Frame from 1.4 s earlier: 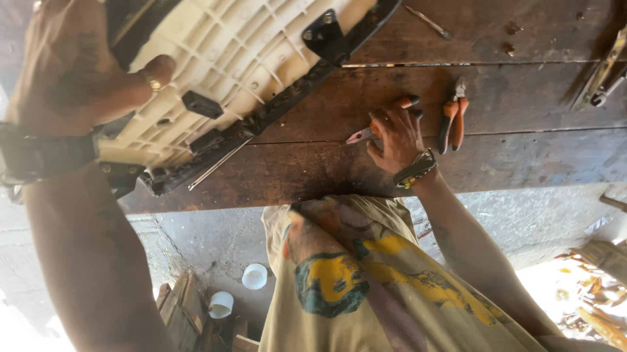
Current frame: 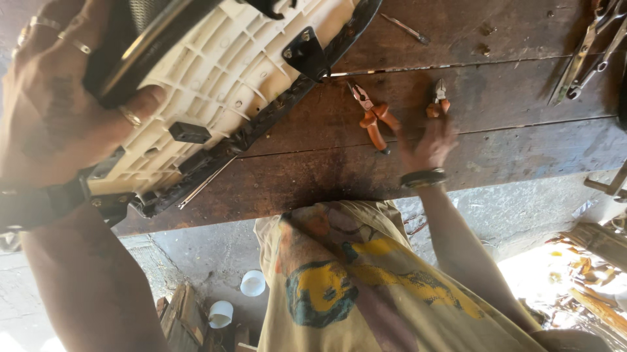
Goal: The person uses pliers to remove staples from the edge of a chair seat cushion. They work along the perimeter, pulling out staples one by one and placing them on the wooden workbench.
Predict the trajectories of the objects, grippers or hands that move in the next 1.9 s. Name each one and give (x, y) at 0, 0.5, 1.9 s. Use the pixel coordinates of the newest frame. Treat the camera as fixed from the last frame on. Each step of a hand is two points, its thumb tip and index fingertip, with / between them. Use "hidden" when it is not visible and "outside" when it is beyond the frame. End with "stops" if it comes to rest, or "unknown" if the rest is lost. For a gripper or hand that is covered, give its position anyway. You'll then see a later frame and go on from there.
black seat cushion with cream plastic base: (201, 83) (202, 88) (231, 77)
orange-handled cutting pliers: (438, 109) (424, 98) (375, 77)
left hand: (152, 93)/(114, 2) (212, 132)/(146, 35) (206, 147)/(183, 46)
right hand: (398, 129)/(419, 121) (413, 111)/(411, 111) (385, 86)/(382, 100)

